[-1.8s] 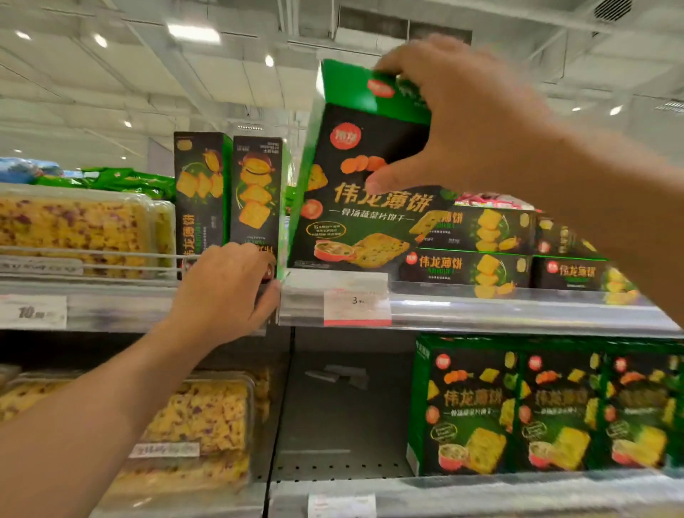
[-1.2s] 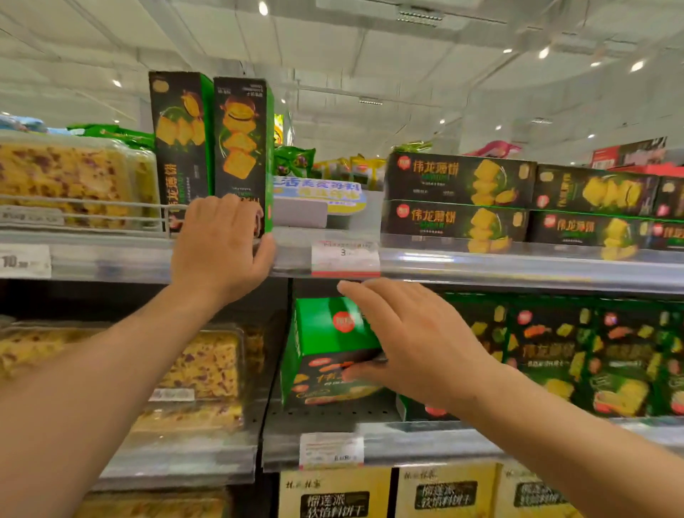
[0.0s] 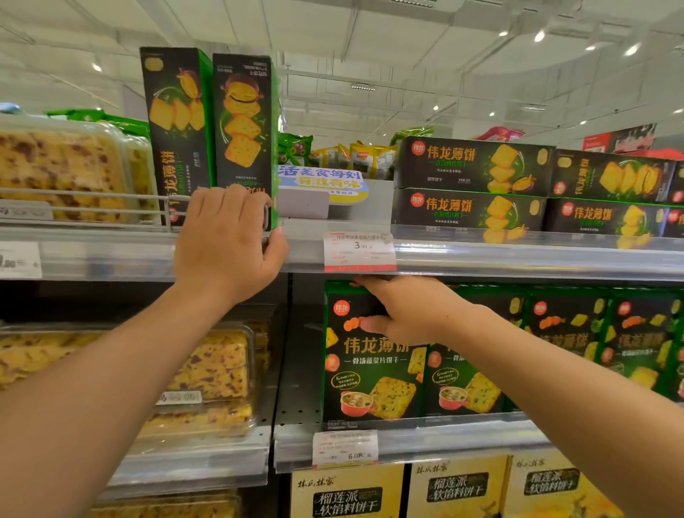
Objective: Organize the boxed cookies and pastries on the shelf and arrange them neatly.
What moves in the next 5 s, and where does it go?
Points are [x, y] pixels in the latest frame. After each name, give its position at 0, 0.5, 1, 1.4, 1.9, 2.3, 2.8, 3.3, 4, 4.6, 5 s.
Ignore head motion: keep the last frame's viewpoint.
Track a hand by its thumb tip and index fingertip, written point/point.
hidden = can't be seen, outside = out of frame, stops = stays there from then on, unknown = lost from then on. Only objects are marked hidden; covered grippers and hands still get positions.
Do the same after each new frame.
large green-black cracker box: [374, 355] [356, 332] stops
slim black cracker box: [244, 137] [244, 137] [244, 148] [281, 151] [312, 168] [324, 216] [331, 214] stops
slim black cracker box: [180, 133] [180, 133] [180, 133] [180, 133] [180, 133] [180, 133] [180, 133] [195, 138] [270, 106] [332, 167] [331, 168]
left hand: [276, 225]/[254, 207] [237, 224]/[229, 202] [226, 229]/[225, 202] stops
right hand: [360, 322]/[350, 269] [265, 199]/[259, 192] [233, 141]/[277, 122] [294, 79]/[340, 55] [367, 154]/[348, 119] [373, 220]/[364, 178] [300, 218]/[293, 184] [171, 105]/[230, 88] [281, 66]/[281, 47] [355, 168]/[357, 155] [281, 161]/[273, 128]

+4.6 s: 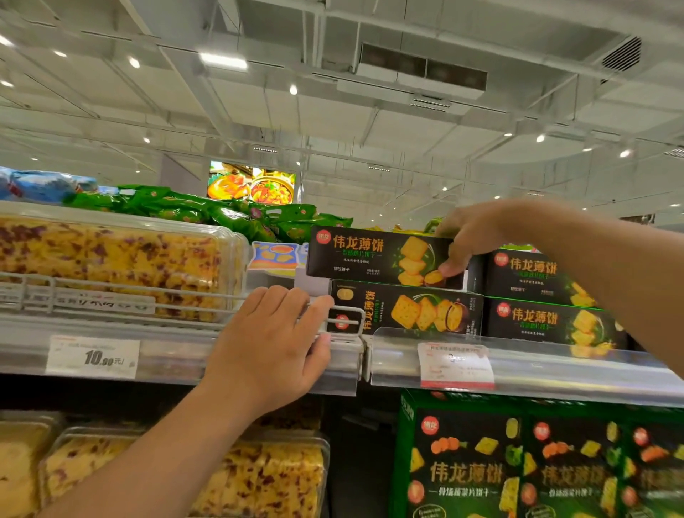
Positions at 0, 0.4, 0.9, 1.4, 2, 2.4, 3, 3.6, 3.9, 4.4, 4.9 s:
slim black cracker box: [390, 257] [386, 256] [409, 257] [408, 253] [326, 240] [326, 240] hidden hidden hidden hidden hidden
left hand: [322, 335]/[320, 303] [323, 335]/[320, 302] [321, 336]/[318, 304] [320, 334]/[317, 303] [570, 424]/[541, 379] outside outside outside outside outside outside
right hand: [439, 273]/[436, 258] [371, 264]/[359, 230] [393, 265]/[380, 235] [402, 275]/[395, 214] [669, 415]/[659, 366] outside outside outside outside outside outside

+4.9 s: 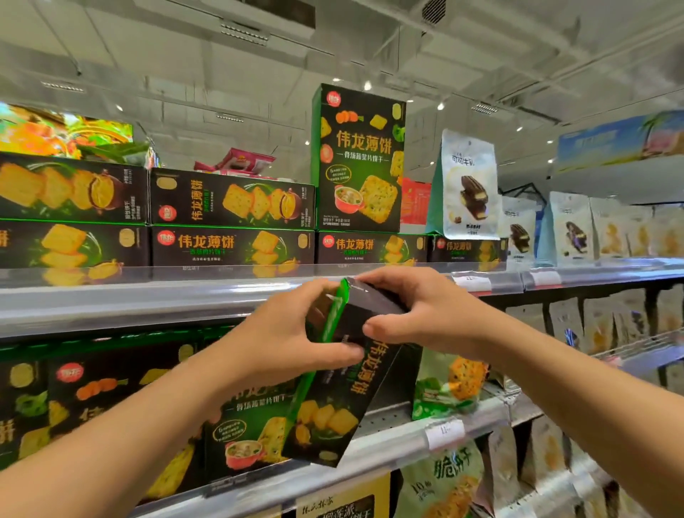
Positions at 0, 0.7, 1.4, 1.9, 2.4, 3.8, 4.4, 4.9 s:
slim black cracker box: [342, 374] [243, 335] [252, 336] [258, 338] [265, 344] [269, 339] [331, 342] [390, 250]
large green-black cracker box: [359, 160] [360, 164] [366, 161] [427, 172] [410, 354] [353, 378] [360, 377] [360, 377]
left hand: [362, 353]/[360, 290] [267, 271]/[264, 248] [274, 283]/[263, 257] [275, 278]/[259, 250] [281, 297]/[270, 272] [286, 289]/[271, 263] [334, 283]/[315, 262] [330, 248]/[310, 209]
right hand: [363, 328]/[345, 290] [365, 164]/[393, 151] [366, 160]/[379, 158] [427, 197]/[424, 173] [406, 393]/[411, 345] [368, 370]/[386, 335] [344, 336]/[335, 313] [399, 247]/[378, 218]

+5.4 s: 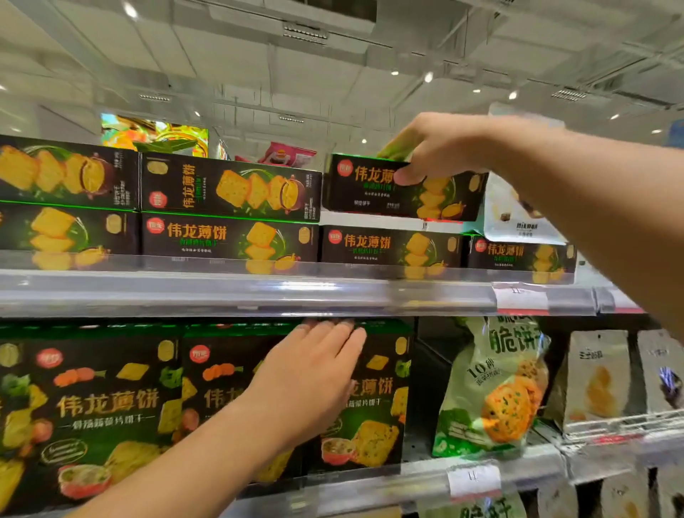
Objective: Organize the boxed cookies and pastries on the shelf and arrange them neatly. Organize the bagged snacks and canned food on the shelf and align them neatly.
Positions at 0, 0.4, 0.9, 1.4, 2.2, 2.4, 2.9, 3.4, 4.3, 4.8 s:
slim black cracker box: [404, 189] [394, 203] [393, 203] [380, 203] stops
pale blue chocolate biscuit pouch: [524, 203] [524, 203] [524, 203] [524, 203] [524, 203] [524, 203] [524, 203] [524, 179] outside [628, 228]
left hand: [352, 385]/[360, 331] [355, 342]/[351, 318] [376, 349]/[373, 313] [367, 297]/[368, 265] [420, 291]/[399, 266] [505, 292]/[480, 263] [521, 279]/[499, 280] [518, 279]/[497, 280] [521, 280]/[492, 278] [599, 291]/[574, 274]
right hand: [396, 173]/[375, 164] [386, 189]/[372, 190] [382, 192]/[369, 193] [472, 304]/[448, 282] [511, 340]/[483, 284] [570, 341]/[529, 299] [602, 295]/[583, 292] [527, 189]/[533, 177] [677, 191]/outside [611, 237]/[614, 220]

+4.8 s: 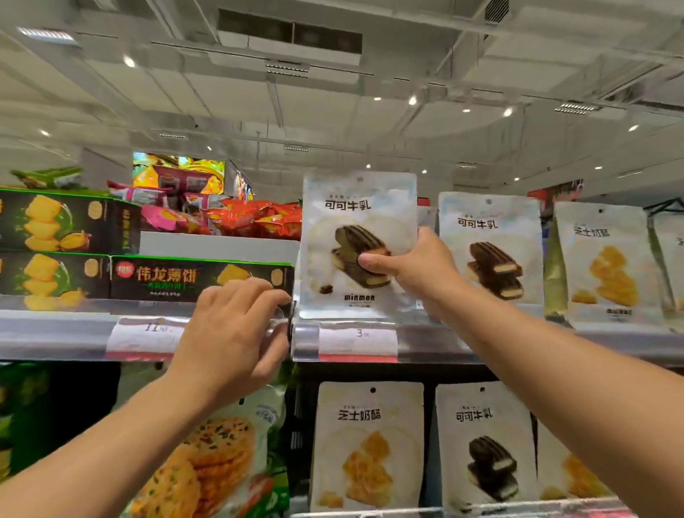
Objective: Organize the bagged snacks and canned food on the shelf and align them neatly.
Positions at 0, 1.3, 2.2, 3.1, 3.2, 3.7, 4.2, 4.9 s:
pale blue chocolate biscuit pouch: [358, 246] [356, 249] [360, 269] stops
white cheese biscuit pouch: [367, 449] [367, 449] [371, 455] outside outside hidden hidden outside
left hand: [282, 331]/[278, 306] [285, 321]/[271, 310] [353, 425]/[337, 370] [463, 498]/[462, 479] outside outside outside outside
right hand: [358, 258]/[394, 236] [366, 265]/[396, 251] [419, 367]/[417, 325] [528, 517]/[524, 517] outside unknown

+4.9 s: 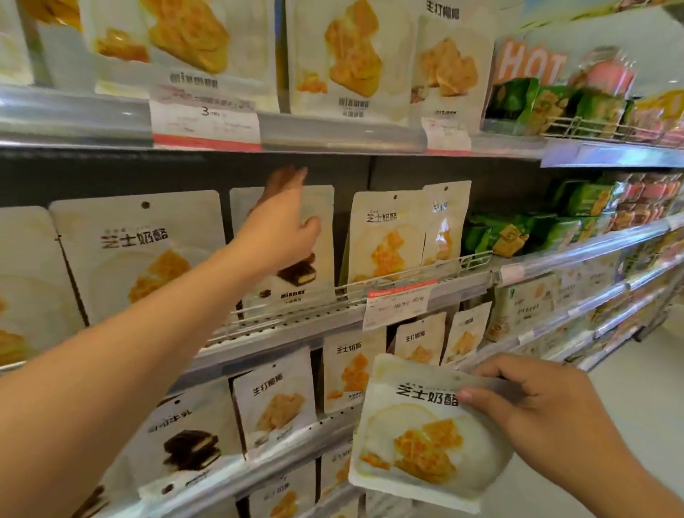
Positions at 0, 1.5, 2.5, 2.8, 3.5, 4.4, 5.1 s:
white cheese biscuit pouch: [433, 436] [400, 270] [295, 222] [300, 249] [303, 253] [314, 263] [314, 263]
pale blue chocolate biscuit pouch: [286, 254] [211, 339] [175, 448] [185, 433] [219, 435] outside outside
left hand: [322, 217]/[307, 165] [229, 247]/[213, 251] [165, 360]/[146, 376] [179, 353]/[158, 370] [217, 355]/[200, 366] [156, 448]/[140, 489] [91, 494]/outside
right hand: [457, 407]/[470, 410] [399, 228]/[407, 222] [302, 176]/[301, 165] [293, 199]/[296, 196] [292, 215]/[286, 188] [172, 210]/[176, 199] outside/[106, 487]

